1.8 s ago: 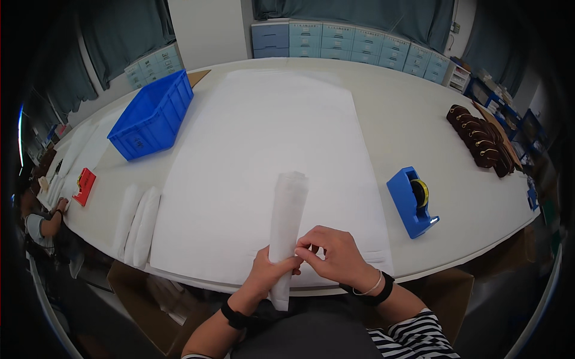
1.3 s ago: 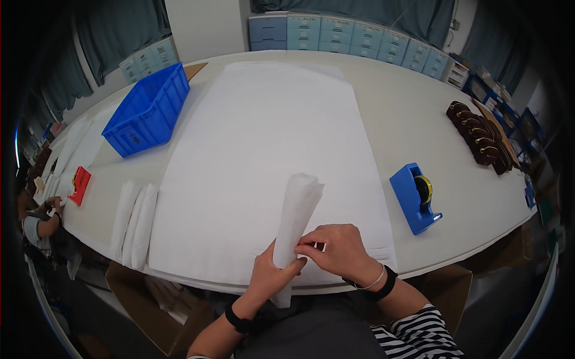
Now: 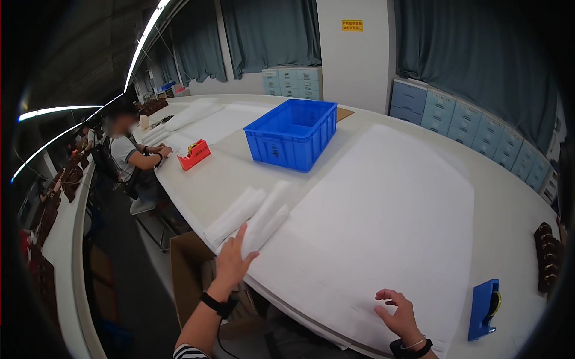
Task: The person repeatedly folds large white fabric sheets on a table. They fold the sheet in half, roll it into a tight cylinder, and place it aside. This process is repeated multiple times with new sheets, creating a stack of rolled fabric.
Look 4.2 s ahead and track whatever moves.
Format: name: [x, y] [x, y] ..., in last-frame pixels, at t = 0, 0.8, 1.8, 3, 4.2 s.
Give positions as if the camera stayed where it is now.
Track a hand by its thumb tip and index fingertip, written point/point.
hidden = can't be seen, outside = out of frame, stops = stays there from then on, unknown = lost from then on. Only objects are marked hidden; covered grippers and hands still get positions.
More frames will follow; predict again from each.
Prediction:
white fabric roll: [264, 218] [245, 222] stops
white fabric sheet: [382, 224] [382, 224] [377, 235] [391, 208] [391, 236]
left hand: [261, 258]/[248, 227] [350, 307]/[357, 288] [386, 309]/[386, 303] [323, 234]/[337, 225] [323, 215]/[333, 208]
right hand: [380, 307]/[381, 294] [391, 311]/[388, 302] [399, 300]/[395, 295] [443, 297]/[451, 273] [454, 266]/[455, 251]

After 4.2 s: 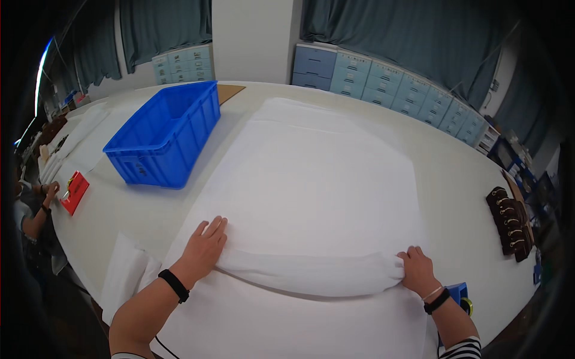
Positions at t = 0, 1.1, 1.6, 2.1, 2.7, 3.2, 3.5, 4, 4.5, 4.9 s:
white fabric sheet: [314, 224] [317, 214] [313, 275] [312, 256] [299, 288] [317, 304] [316, 300] [323, 300] [310, 298] [281, 307]
left hand: [212, 248]/[221, 236] [214, 226]/[225, 208] [196, 290]/[205, 280] [204, 276]/[212, 262] [191, 283]/[191, 272] [255, 317]/[286, 308] [250, 313]/[265, 293] [353, 337]/[368, 304] [364, 331]/[370, 305] [350, 348]/[351, 331]
right hand: [404, 271]/[402, 253] [400, 249]/[397, 236] [398, 321]/[398, 293] [392, 278]/[394, 263] [393, 310]/[388, 295] [369, 331]/[369, 314] [378, 324]/[370, 314] [385, 319]/[378, 310] [411, 318]/[405, 310] [311, 346]/[299, 332]

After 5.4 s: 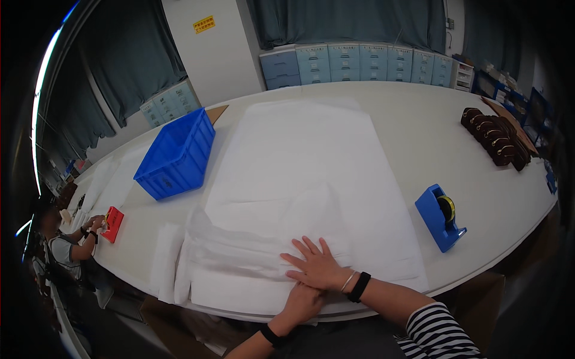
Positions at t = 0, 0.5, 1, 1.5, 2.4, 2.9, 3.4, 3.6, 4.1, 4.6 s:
white fabric sheet: [274, 241] [272, 235] [271, 236] [297, 230] [299, 245] [307, 270] stops
left hand: [325, 294]/[325, 277] [239, 247]/[223, 248] [219, 260]/[211, 252] [293, 263]/[285, 237] [310, 287]/[300, 256] [298, 308]/[298, 291] [311, 311]/[311, 282] [313, 304]/[308, 275] [308, 291]/[304, 268] [312, 291]/[306, 271]
right hand: [290, 273]/[284, 255] [291, 260]/[282, 248] [273, 268]/[246, 255] [275, 279]/[272, 271] [324, 272]/[305, 260] [332, 290]/[324, 288] [322, 287]/[319, 284] [322, 283]/[319, 280] [325, 293]/[310, 281] [323, 283]/[312, 265]

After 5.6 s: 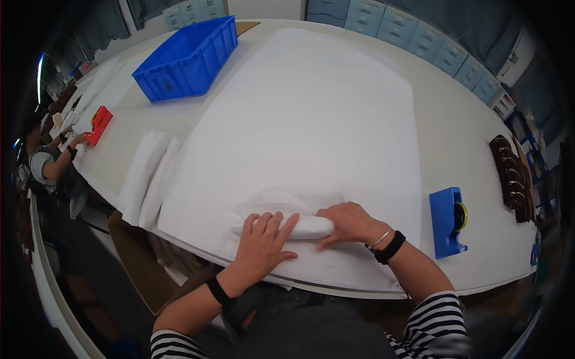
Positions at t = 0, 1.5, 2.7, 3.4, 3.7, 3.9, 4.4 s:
white fabric sheet: [293, 223] [311, 214] [310, 192] [318, 242] [332, 236] [335, 238] [330, 238]
left hand: [288, 249]/[291, 215] [296, 231]/[287, 209] [311, 213]/[298, 183] [321, 267]/[316, 258] [337, 257]/[334, 252] [341, 259]/[337, 253] [341, 254]/[339, 249]
right hand: [320, 247]/[323, 223] [333, 234]/[337, 202] [319, 211]/[325, 180] [465, 230]/[465, 228] [458, 244]/[456, 241] [458, 241]/[455, 240] [454, 251]/[453, 252]

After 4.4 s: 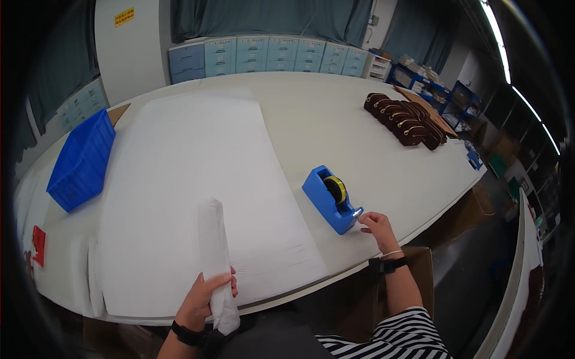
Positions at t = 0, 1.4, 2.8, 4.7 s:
white fabric sheet: [217, 265] [201, 264] [189, 262] [88, 273]
left hand: [230, 274]/[232, 271] [229, 285]/[208, 266] [206, 307]/[176, 267] [214, 272]/[207, 251]
right hand: [365, 218]/[365, 220] [213, 272]/[219, 270] [197, 238]/[196, 238] [221, 235]/[218, 233]

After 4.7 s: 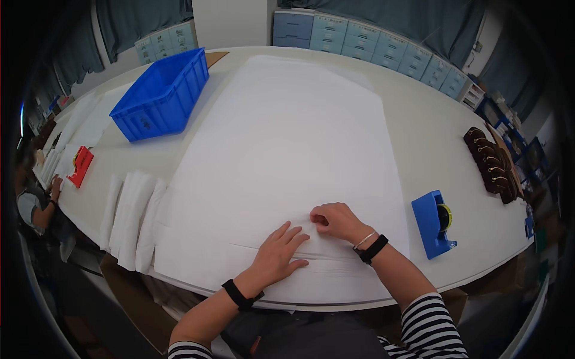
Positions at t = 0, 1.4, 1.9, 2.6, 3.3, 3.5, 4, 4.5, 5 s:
white fabric sheet: [289, 165] [293, 146] [298, 137] [295, 157] [299, 162] [299, 168] [299, 158] [299, 185] [300, 163]
left hand: [304, 261]/[306, 239] [218, 189]/[229, 166] [228, 159]/[238, 141] [211, 179]/[213, 158] [205, 170]/[213, 161] [205, 174]/[217, 154] [212, 163]/[218, 154] [204, 198]/[216, 174] [210, 155]/[217, 147]
right hand: [321, 224]/[317, 221] [361, 207]/[354, 193] [375, 187]/[370, 165] [386, 201]/[381, 188] [385, 182]/[379, 169] [384, 187]/[379, 171] [385, 178]/[376, 155] [391, 209]/[383, 183] [386, 174]/[381, 161]

